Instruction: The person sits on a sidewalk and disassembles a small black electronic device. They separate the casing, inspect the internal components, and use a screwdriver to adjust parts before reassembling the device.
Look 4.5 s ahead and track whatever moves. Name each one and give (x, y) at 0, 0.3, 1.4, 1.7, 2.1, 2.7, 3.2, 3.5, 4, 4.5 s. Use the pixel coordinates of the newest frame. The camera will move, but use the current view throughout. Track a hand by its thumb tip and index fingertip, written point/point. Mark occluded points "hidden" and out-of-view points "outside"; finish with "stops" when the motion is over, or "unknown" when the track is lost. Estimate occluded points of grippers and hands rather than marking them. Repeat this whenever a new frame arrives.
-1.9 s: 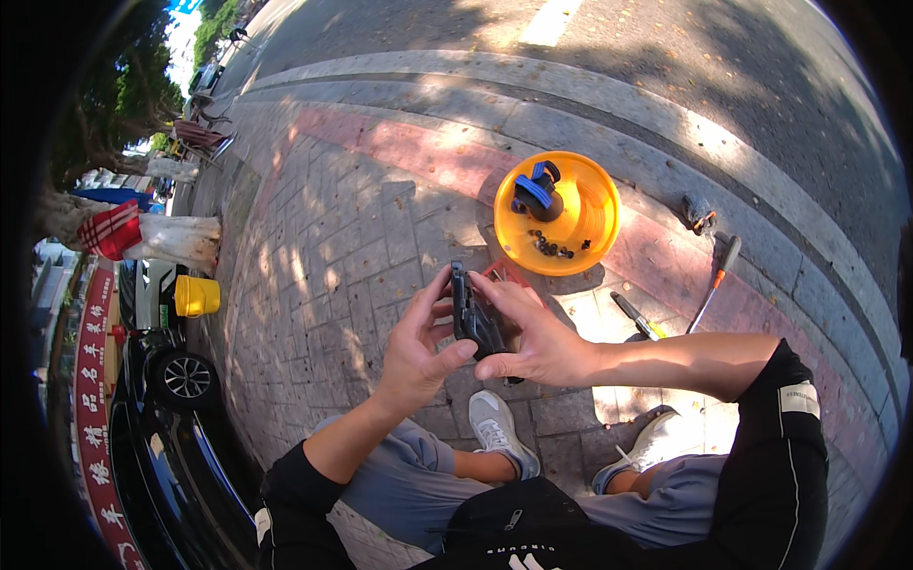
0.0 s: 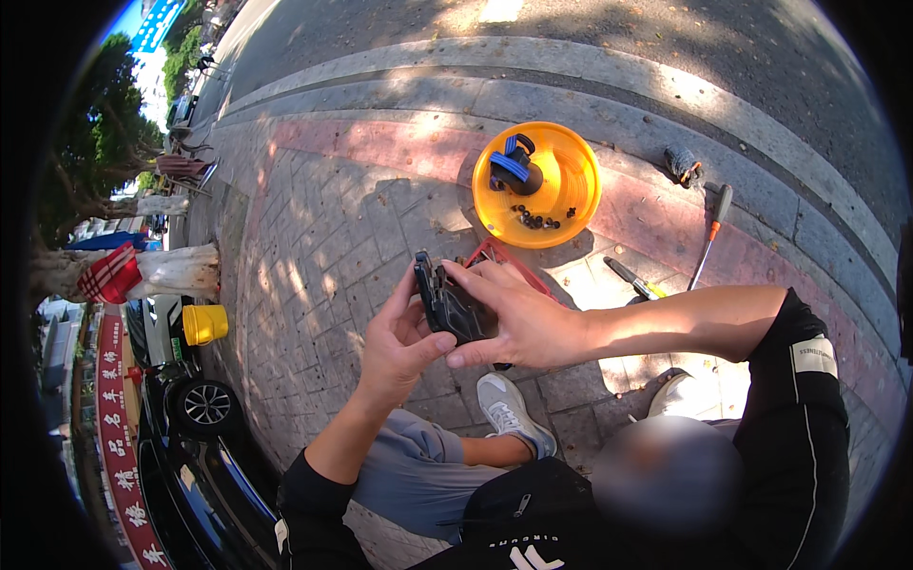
black latch-like device: (454, 305) (448, 302) (455, 301) (454, 301) (458, 301) (460, 300) (457, 299) (449, 298) (435, 298) (438, 297)
left hand: (452, 339)/(420, 262) (446, 331)/(425, 261) (453, 338)/(416, 258) (450, 335)/(419, 259) (456, 336)/(424, 263) (461, 333)/(428, 263) (450, 320)/(427, 260) (438, 321)/(424, 256) (435, 333)/(411, 256) (437, 330)/(409, 255)
right hand: (455, 370)/(452, 262) (448, 361)/(457, 260) (465, 360)/(446, 259) (465, 356)/(446, 261) (466, 358)/(449, 263) (466, 364)/(452, 263) (475, 367)/(450, 262) (472, 360)/(444, 253) (465, 357)/(439, 250) (454, 348)/(434, 259)

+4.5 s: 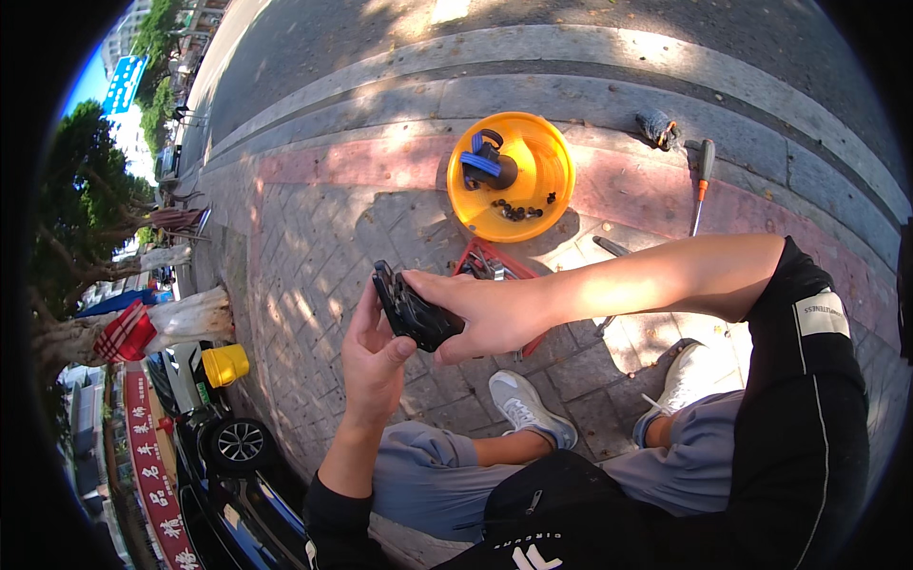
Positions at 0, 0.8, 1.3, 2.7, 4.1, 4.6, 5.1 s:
left hand: (414, 344)/(386, 273) (382, 325)/(394, 281) (372, 318)/(389, 286) (380, 369)/(386, 279) (403, 365)/(371, 282) (420, 364)/(374, 285) (416, 367)/(370, 285)
right hand: (439, 358)/(410, 273) (420, 316)/(411, 299) (424, 287)/(411, 292) (492, 231)/(454, 273) (461, 333)/(410, 287) (447, 350)/(409, 296) (450, 353)/(399, 299)

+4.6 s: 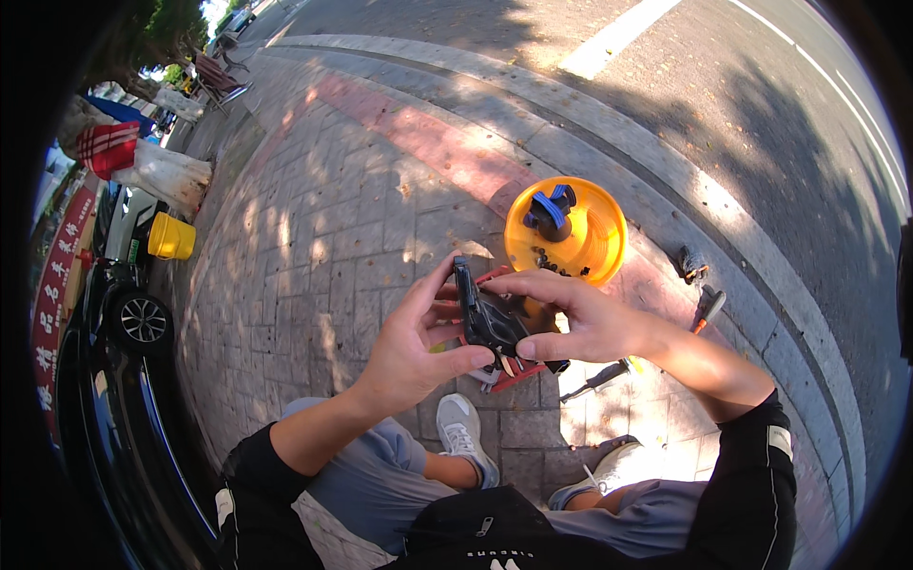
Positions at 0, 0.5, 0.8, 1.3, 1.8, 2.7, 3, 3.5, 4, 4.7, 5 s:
black latch-like device: (495, 321) (490, 322) (488, 322) (484, 314) (482, 313) (482, 305) (476, 300) (474, 308) (478, 312) (484, 317) (488, 322)
left hand: (489, 357)/(453, 259) (488, 358)/(451, 258) (487, 353)/(451, 259) (483, 348)/(450, 255) (483, 347)/(455, 259) (466, 319)/(465, 260) (467, 320)/(454, 258) (471, 333)/(450, 259) unknown
right hand: (518, 355)/(491, 289) (515, 359)/(483, 287) (511, 358)/(485, 293) (510, 355)/(492, 277) (506, 354)/(492, 275) (501, 319)/(481, 286) (497, 330)/(480, 275) (493, 347)/(481, 275) (496, 360)/(484, 284) (498, 360)/(492, 274) (502, 362)/(493, 275)

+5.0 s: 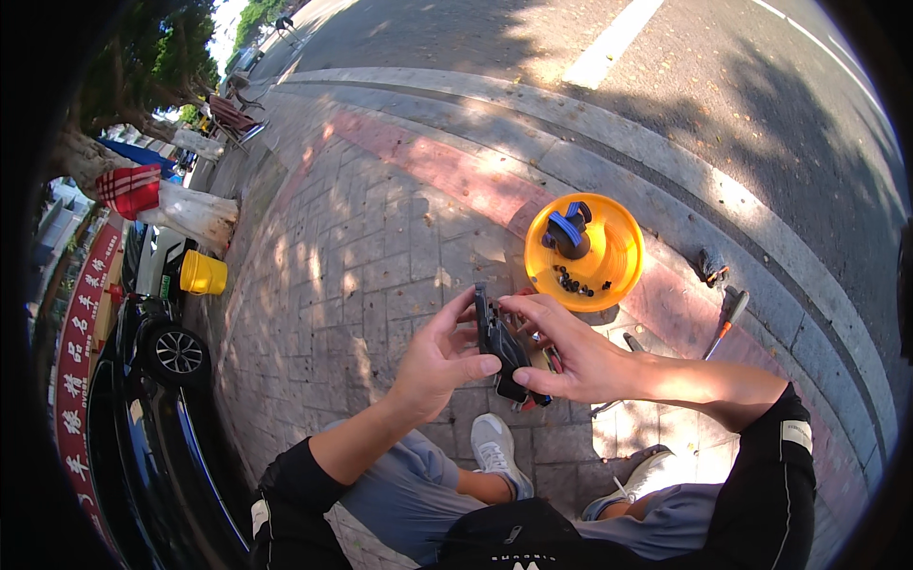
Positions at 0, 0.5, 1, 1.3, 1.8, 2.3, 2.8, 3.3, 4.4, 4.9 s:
black latch-like device: (504, 346) (510, 354) (509, 346) (510, 347) (508, 348) (509, 347) (505, 344) (505, 343) (536, 357) (545, 360)
left hand: (498, 365)/(482, 292) (500, 372)/(490, 301) (496, 360)/(489, 293) (498, 361)/(490, 295) (497, 361)/(490, 295) (501, 364)/(487, 295) (495, 355)/(488, 302) (493, 356)/(488, 299) (515, 346)/(519, 346) (529, 349)/(536, 346)
right hand: (518, 383)/(505, 302) (516, 394)/(503, 324) (519, 379)/(508, 307) (524, 376)/(504, 309) (524, 377)/(503, 310) (521, 376)/(500, 309) (515, 367)/(498, 306) (507, 379)/(496, 315) (566, 341)/(538, 341) (568, 337)/(549, 341)

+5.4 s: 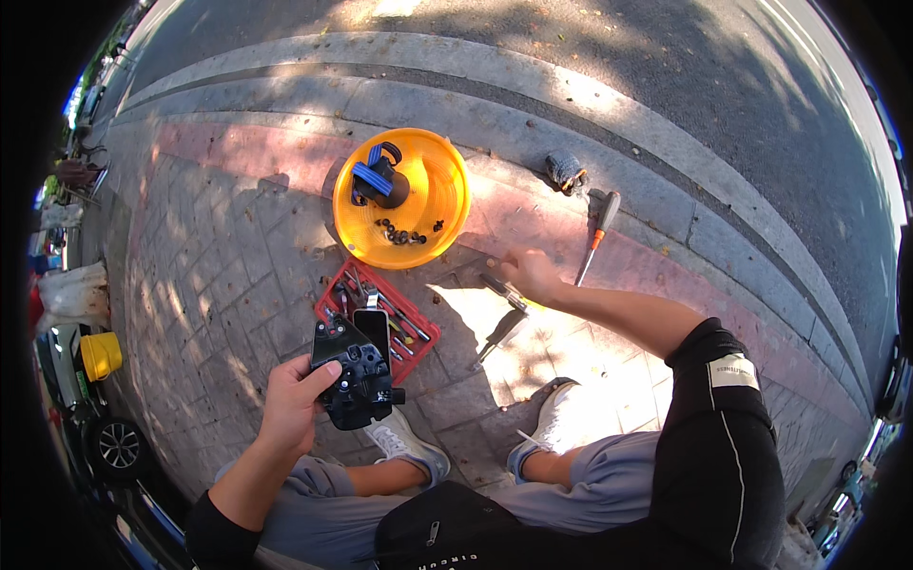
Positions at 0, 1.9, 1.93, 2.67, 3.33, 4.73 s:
black latch-like device: (354, 375) (350, 368) (350, 368) (350, 373) (401, 420) (397, 401)
left hand: (335, 364)/(343, 360) (348, 369)/(351, 373) (347, 368)/(350, 371) (345, 365)/(352, 373) (396, 409)/(400, 418) (390, 391)/(396, 402)
right hand: (504, 265)/(506, 262) (386, 365)/(378, 358) (386, 366)/(377, 358) (387, 364)/(371, 356) (414, 405)/(424, 396) (408, 390)/(418, 380)

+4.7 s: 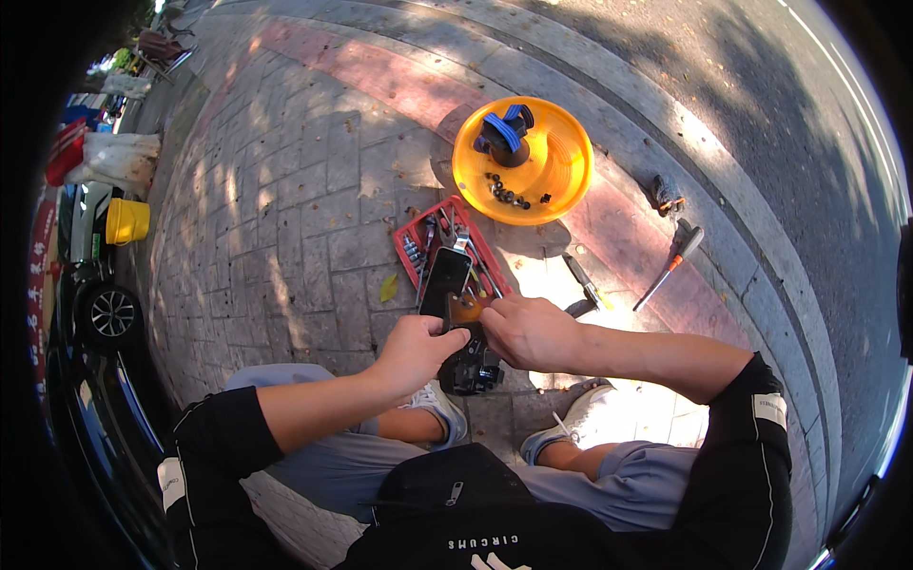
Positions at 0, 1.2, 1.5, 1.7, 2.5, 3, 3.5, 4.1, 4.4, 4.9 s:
black latch-like device: (469, 343) (478, 311) (485, 302) (474, 305) (463, 303) (469, 305) (468, 299) (466, 299) (481, 302) (490, 314)
left hand: (466, 331)/(466, 345) (453, 296)/(465, 299) (457, 282)/(469, 290) (450, 278)/(468, 287) (457, 284)/(469, 298) (463, 292)/(472, 305) (461, 300)/(466, 315) (450, 290)/(460, 299) (452, 288)/(467, 292) (455, 285)/(475, 295)
right hand: (486, 335)/(499, 329) (632, 208)/(630, 209) (547, 228)/(536, 218) (477, 301)/(461, 290) (468, 332)/(463, 319) (466, 337)/(478, 326) (466, 346)/(483, 336) (550, 231)/(559, 232) (623, 214)/(618, 199) (622, 208)/(615, 202)

